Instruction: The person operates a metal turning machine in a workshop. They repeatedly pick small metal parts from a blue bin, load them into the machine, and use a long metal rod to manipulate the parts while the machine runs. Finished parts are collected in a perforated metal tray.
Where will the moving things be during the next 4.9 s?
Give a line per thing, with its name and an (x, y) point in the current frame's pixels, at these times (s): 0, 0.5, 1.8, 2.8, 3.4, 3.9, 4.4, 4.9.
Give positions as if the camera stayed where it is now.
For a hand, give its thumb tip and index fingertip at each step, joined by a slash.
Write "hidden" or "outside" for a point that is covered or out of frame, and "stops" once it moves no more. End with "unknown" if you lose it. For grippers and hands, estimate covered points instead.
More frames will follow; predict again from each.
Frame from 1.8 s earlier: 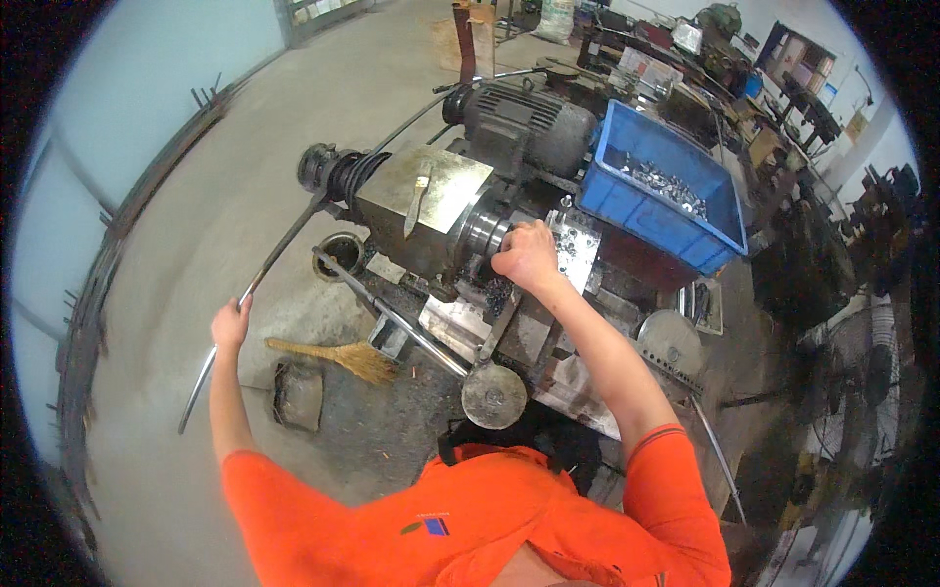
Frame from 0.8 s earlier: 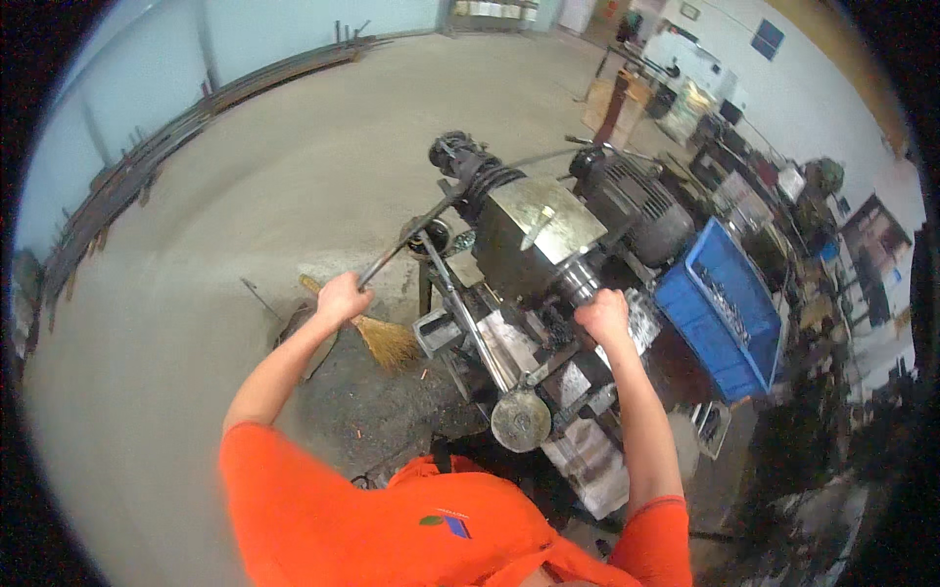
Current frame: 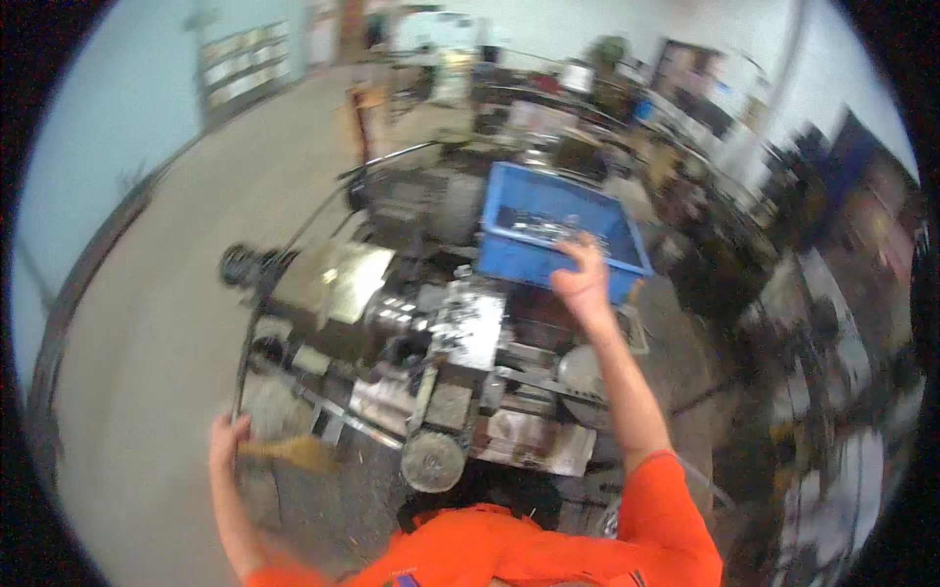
long steel clamping lever: (241, 382) (240, 373) (222, 351) (243, 380) (236, 419) (235, 419) (186, 388) (206, 390)
small shiny metal part: hidden hidden (617, 526) (617, 408) (420, 319) (416, 318) (423, 316) (415, 322)
left hand: (247, 419)/(244, 418) (241, 419)/(239, 419) (214, 393)/(217, 392) (247, 415)/(244, 414) (247, 461)/(231, 458) (243, 452)/(233, 452) (170, 414)/(168, 412) (325, 432)/(316, 420)
right hand: (557, 275)/(561, 244) (651, 472)/(655, 468) (623, 525)/(629, 526) (622, 434)/(612, 417) (427, 330)/(431, 324) (419, 330)/(427, 327) (421, 331)/(425, 327) (604, 398)/(601, 387)

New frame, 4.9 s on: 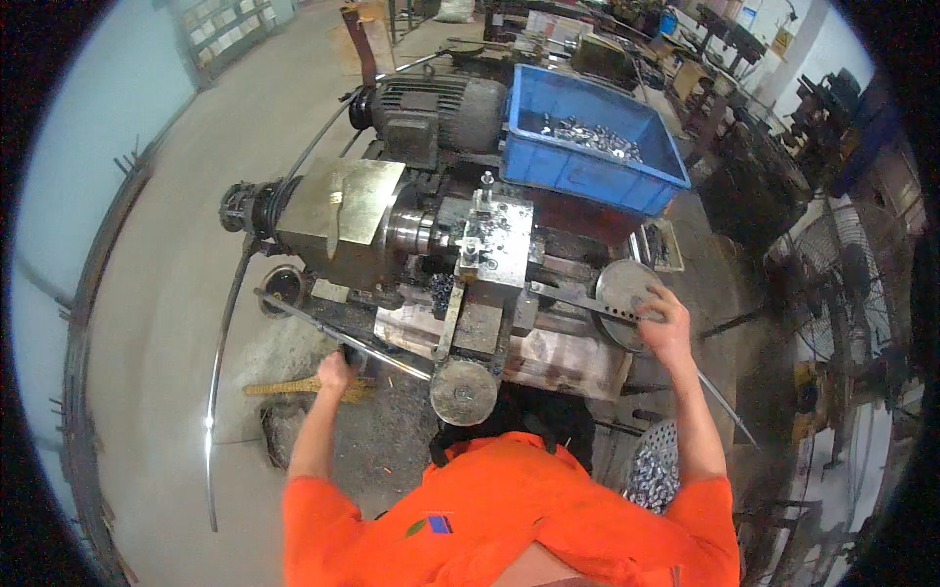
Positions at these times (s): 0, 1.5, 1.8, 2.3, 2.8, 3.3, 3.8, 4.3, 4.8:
long steel clamping lever: (222, 345) (222, 345) (222, 345) (222, 345) (222, 345) (222, 345) (212, 377) (254, 370) (254, 309)
steel feed lever with large disc: (701, 379) (647, 387) (655, 385) (689, 356) stops
small black switch handle: (348, 360) hidden hidden hidden (358, 370) (330, 369) hidden hidden hidden
small shiny metal part: (442, 238) (442, 238) (442, 238) (442, 238) (442, 238) (442, 238) (419, 234) (434, 234) (585, 108)
left hand: (351, 362)/(340, 350) (302, 303)/(303, 312) (299, 302)/(300, 318) (287, 316)/(295, 321) (362, 357)/(347, 360) (338, 382)/(333, 379) (198, 398)/(212, 415) (253, 399)/(253, 419) (264, 355)/(262, 351)
right hand: (645, 321)/(642, 309) (626, 471)/(623, 472) (653, 464)/(657, 461) (687, 392)/(711, 375) (630, 424)/(633, 411) (608, 319)/(606, 297) (425, 258)/(429, 243) (440, 254)/(448, 243) (580, 161)/(578, 125)

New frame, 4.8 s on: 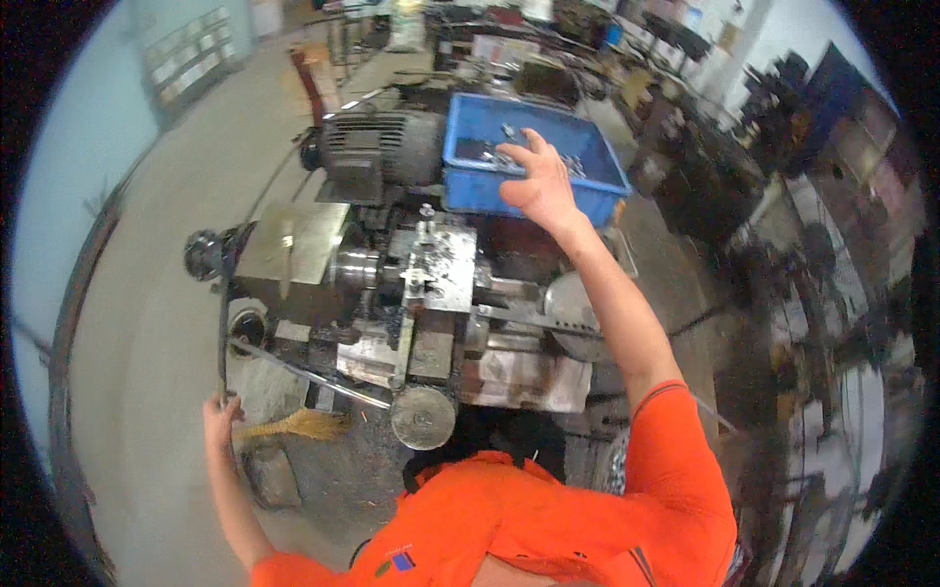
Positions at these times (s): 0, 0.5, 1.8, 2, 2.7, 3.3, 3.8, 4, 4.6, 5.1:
long steel clamping lever: (222, 357) (204, 357) (209, 355) (207, 355) (217, 366) (223, 403) (180, 395) (178, 391) (195, 393) (195, 393)
steel feed lever with large disc: (696, 402) (696, 402) (696, 402) (696, 402) (696, 402) (696, 402) (696, 402) (696, 402) (696, 402) (634, 377)
small shiny metal part: hidden hidden (625, 460) (627, 457) (601, 361) (388, 260) (403, 266) (398, 263) (383, 271) (383, 271)
left hand: (235, 400)/(233, 397) (215, 396)/(212, 391) (216, 395)/(213, 393) (214, 396)/(213, 394) (228, 402)/(225, 402) (243, 451)/(234, 457) (172, 436)/(168, 435) (171, 427)/(168, 425) (295, 399)/(294, 391) (251, 357)/(254, 365)
right hand: (507, 185)/(502, 150) (665, 439)/(668, 431) (621, 470)/(623, 461) (622, 469)/(624, 460) (602, 392)/(591, 372) (395, 291)/(391, 284) (397, 285)/(402, 279) (398, 291)/(397, 280) (637, 374)/(635, 356) (663, 434)/(671, 426)

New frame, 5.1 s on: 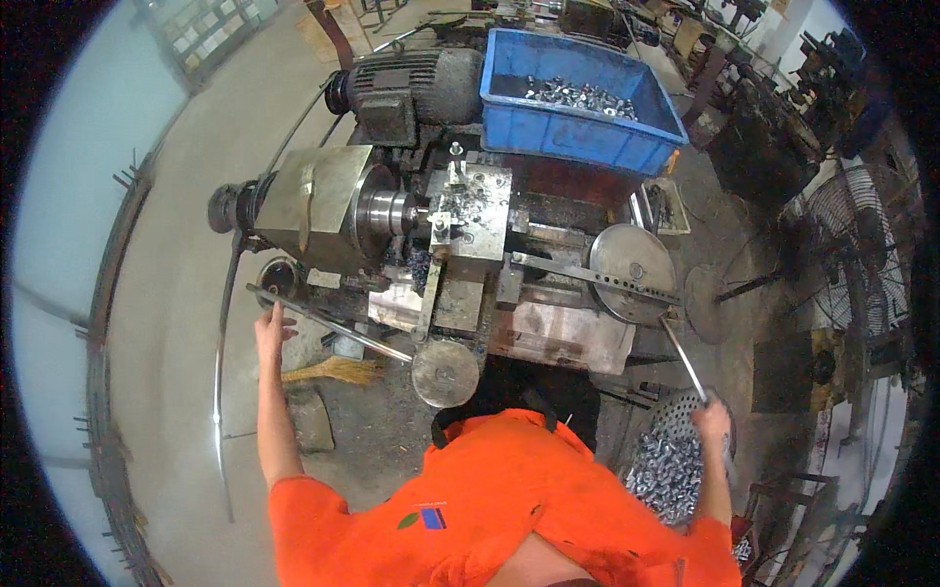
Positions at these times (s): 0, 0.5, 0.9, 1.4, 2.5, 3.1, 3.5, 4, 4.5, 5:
long steel clamping lever: (220, 345) (220, 345) (220, 345) (220, 345) (220, 345) (212, 350) (242, 341) (248, 327) (233, 315) (235, 301)
steel feed lever with large disc: (677, 346) (646, 363) (642, 360) (695, 331) (688, 338) stops
small shiny metal part: (414, 213) (414, 213) (414, 213) (414, 213) (414, 213) (420, 210) (409, 212) (532, 85) hidden hidden
left hand: (280, 302)/(284, 309) (300, 292)/(303, 299) (296, 291)/(304, 306) (306, 289)/(313, 302) (343, 355)/(335, 348) (215, 366)/(205, 375) (254, 377)/(244, 389) (264, 360)/(267, 355) (245, 360)/(251, 352) (240, 348)/(246, 340)
right hand: (697, 412)/(707, 404) (638, 442)/(636, 440) (632, 444)/(633, 439) (722, 368)/(735, 355) (610, 292)/(608, 269) (422, 232)/(426, 223) (420, 235)/(423, 226) (535, 137)/(522, 98) (698, 355)/(699, 335) (653, 450)/(654, 434)

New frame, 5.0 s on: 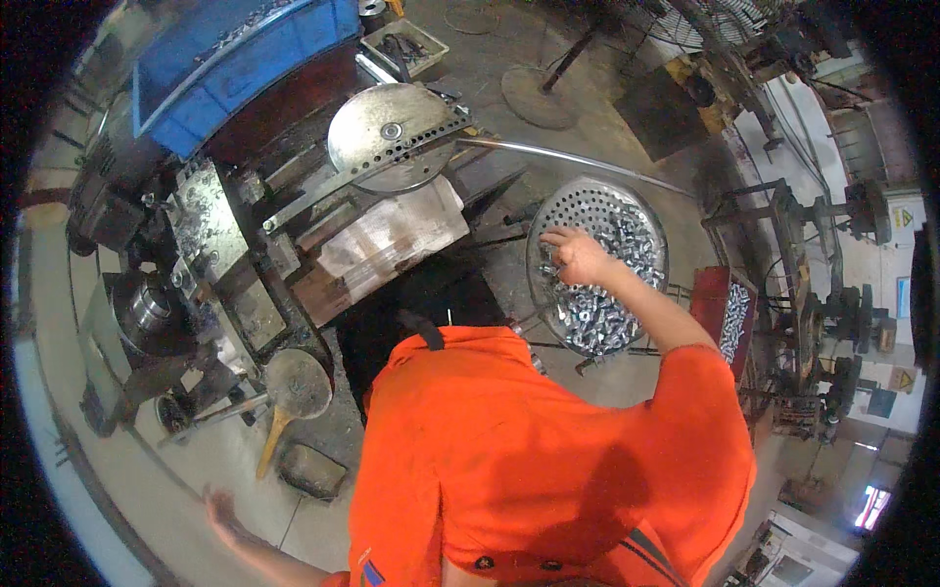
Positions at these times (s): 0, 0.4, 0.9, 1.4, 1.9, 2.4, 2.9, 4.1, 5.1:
long steel clamping lever: (169, 470) (170, 471) (186, 478) (188, 471) (209, 490) (193, 516) (181, 511) stops
steel feed lever with large disc: (521, 148) (521, 148) (521, 148) (521, 148) (521, 148) (521, 148) (521, 148) (490, 202) (505, 147)
small shiny metal part: hidden (558, 252) (568, 239) (213, 227) (177, 270) (179, 263) (179, 274) stops
left hand: (205, 495)/(204, 483) (206, 491)/(207, 481) (211, 490)/(213, 480) (221, 485)/(217, 487) (252, 505)/(247, 511) (221, 545)/(220, 547) (198, 512)/(191, 510) (186, 418)/(194, 418) (229, 423)/(230, 427)
right hand: (567, 270)/(557, 254) (571, 271)/(558, 256) (573, 253)/(560, 236) (254, 241)/(215, 248) (191, 282)/(183, 281) (179, 283)/(180, 273) (247, 227)/(209, 214) (548, 288)/(546, 284) (534, 206)/(539, 169)

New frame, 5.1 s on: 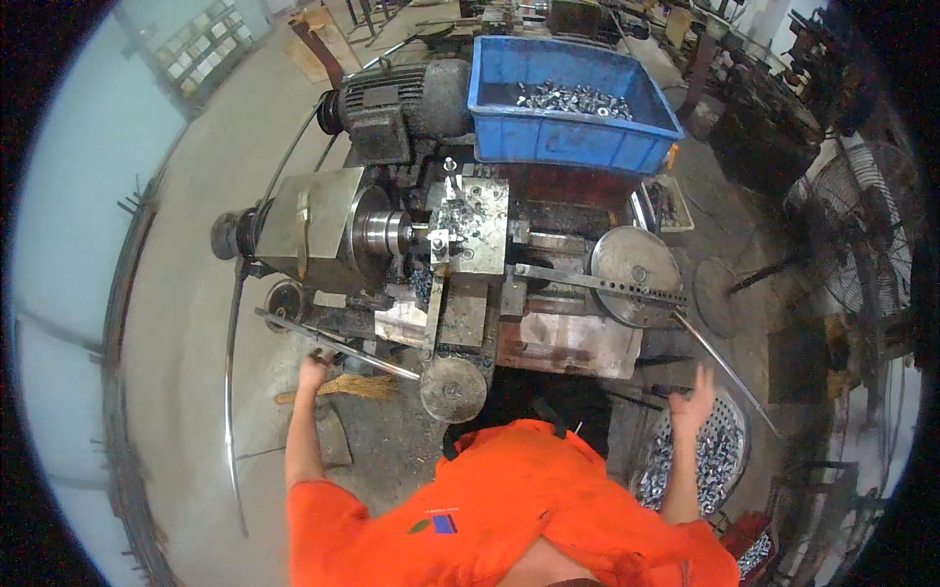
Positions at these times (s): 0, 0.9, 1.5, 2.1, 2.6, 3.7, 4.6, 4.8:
long steel clamping lever: (229, 360) (229, 360) (256, 359) (255, 344) (253, 328) (246, 329) (250, 383) (250, 383)
small black switch handle: (323, 357) (348, 370) hidden hidden hidden hidden hidden hidden
small shiny metal part: (420, 233) (420, 233) (398, 231) (576, 123) hidden hidden hidden hidden
small shiny metal part: hidden hidden hidden hidden hidden (672, 426) (496, 329) (478, 313)
left hand: (325, 351)/(320, 353) (339, 382)/(333, 379) (267, 398)/(255, 407) (275, 373)/(276, 371) (261, 371)/(260, 368) (257, 371)/(250, 366) (504, 328)/(497, 349) (481, 322)/(475, 332)
right hand: (681, 390)/(702, 365) (565, 297)/(556, 270) (412, 261)/(414, 247) (570, 153)/(578, 144) (660, 351)/(650, 325) (673, 432)/(672, 423) (519, 386)/(502, 354) (503, 362)/(486, 336)

